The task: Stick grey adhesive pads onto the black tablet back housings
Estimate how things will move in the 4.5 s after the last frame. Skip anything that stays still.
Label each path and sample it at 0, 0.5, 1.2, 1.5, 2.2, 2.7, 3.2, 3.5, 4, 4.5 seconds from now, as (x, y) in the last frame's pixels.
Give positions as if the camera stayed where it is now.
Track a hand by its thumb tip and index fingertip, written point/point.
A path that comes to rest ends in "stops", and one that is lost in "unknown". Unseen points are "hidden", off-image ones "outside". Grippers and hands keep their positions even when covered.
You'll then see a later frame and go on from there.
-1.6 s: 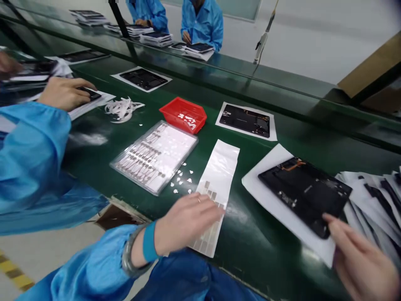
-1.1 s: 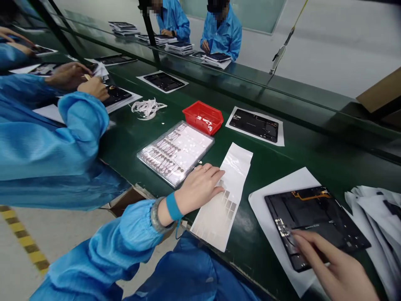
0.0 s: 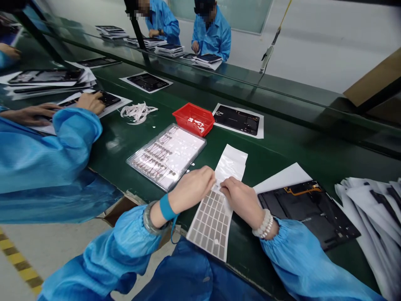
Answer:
small grey rectangular adhesive pad: (217, 183) (226, 179) (232, 186) (237, 181) (235, 184) (236, 186) (238, 187) (236, 187) (245, 182) (260, 190)
left hand: (215, 180)/(213, 183) (227, 177)/(222, 186) (227, 179)/(223, 185) (232, 185)/(234, 186) (233, 184)/(235, 185) (233, 187)/(237, 188) (233, 188)/(237, 189) (233, 187)/(232, 192) (219, 173)/(225, 172) (243, 182)/(242, 180)
right hand: (224, 188)/(222, 189) (234, 185)/(230, 178) (237, 187)/(237, 192) (239, 179)/(239, 187) (237, 186)/(235, 188) (239, 187)/(237, 191) (238, 189)/(238, 192) (238, 190)/(238, 196) (247, 184)/(248, 189) (263, 191)/(262, 200)

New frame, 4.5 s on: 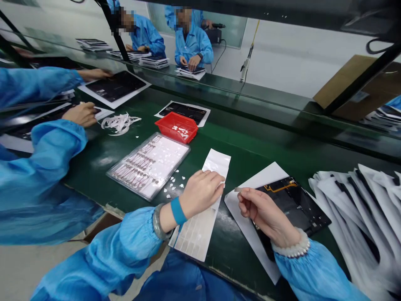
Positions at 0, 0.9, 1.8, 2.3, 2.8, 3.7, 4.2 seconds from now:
small grey rectangular adhesive pad: (237, 190) (266, 206) (263, 208) (262, 208) (263, 208) (264, 209) hidden
left hand: (223, 184)/(223, 182) (249, 213)/(246, 218) (247, 214)/(252, 214) (246, 215)/(251, 214) (247, 216)/(259, 214) (245, 215)/(259, 213) (254, 223)/(255, 216)
right hand: (239, 190)/(240, 199) (264, 206)/(264, 214) (261, 208)/(262, 217) (260, 209)/(262, 218) (260, 209)/(262, 218) (260, 208)/(262, 218) (270, 200)/(272, 208)

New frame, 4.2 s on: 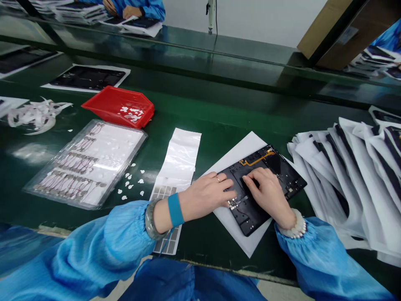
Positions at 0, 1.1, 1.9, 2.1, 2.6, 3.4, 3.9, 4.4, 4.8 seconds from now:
small grey adhesive piece with white tab: hidden hidden hidden (72, 174) (118, 196) (121, 198) (129, 194) (153, 183) (192, 201)
left hand: (229, 204)/(229, 197) (230, 203)/(233, 194) (84, 182)/(90, 179) (73, 180)/(86, 182) (116, 208)/(124, 210) (68, 181)/(87, 174) (117, 204)/(131, 195) (102, 176)/(113, 168) (187, 200)/(185, 217)

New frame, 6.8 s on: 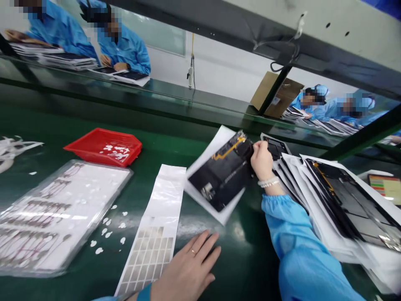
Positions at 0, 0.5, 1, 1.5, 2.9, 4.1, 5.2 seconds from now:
black tablet back housing on white foam sheet: (222, 171) (172, 143) stops
black tablet back housing on white foam sheet: (276, 148) (264, 138) (257, 131) (221, 167) (237, 232) stops
small grey rectangular adhesive pad: hidden hidden hidden hidden (174, 229) (211, 213) (205, 237)

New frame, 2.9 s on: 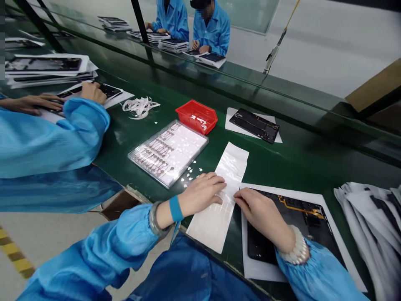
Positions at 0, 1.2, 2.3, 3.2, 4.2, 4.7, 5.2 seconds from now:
small grey rectangular adhesive pad: (234, 197) (275, 201) (257, 218) stops
left hand: (222, 202)/(226, 187) (238, 207)/(239, 194) (249, 220)/(251, 221) (250, 221)/(256, 218) (253, 227)/(258, 215) (252, 224)/(258, 220) (253, 208)/(256, 205)
right hand: (239, 199)/(236, 202) (275, 202)/(276, 208) (263, 217)/(262, 223) (282, 211)/(277, 212) (279, 211)/(274, 212) stops

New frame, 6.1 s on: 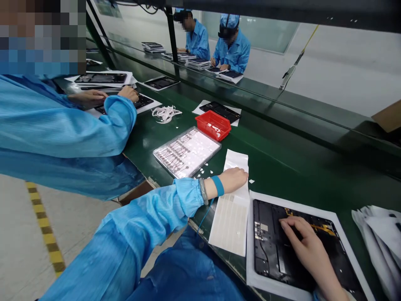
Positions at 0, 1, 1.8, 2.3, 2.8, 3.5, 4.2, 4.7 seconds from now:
small grey adhesive piece with white tab: hidden (186, 164) (206, 190) (214, 181) (216, 182) (262, 228) (332, 285) (328, 286)
left hand: (242, 177)/(243, 181) (188, 169)/(188, 165) (207, 190)/(205, 191) (210, 180)/(211, 178) (214, 182)/(216, 184) (263, 229)/(254, 236) (274, 264)/(273, 264) (272, 263)/(273, 264)
right hand: (282, 225)/(281, 226) (239, 207)/(239, 210) (204, 193)/(205, 198) (213, 186)/(211, 185) (216, 186)/(216, 191) (268, 229)/(265, 232) (339, 282)/(335, 292) (330, 281)/(343, 293)

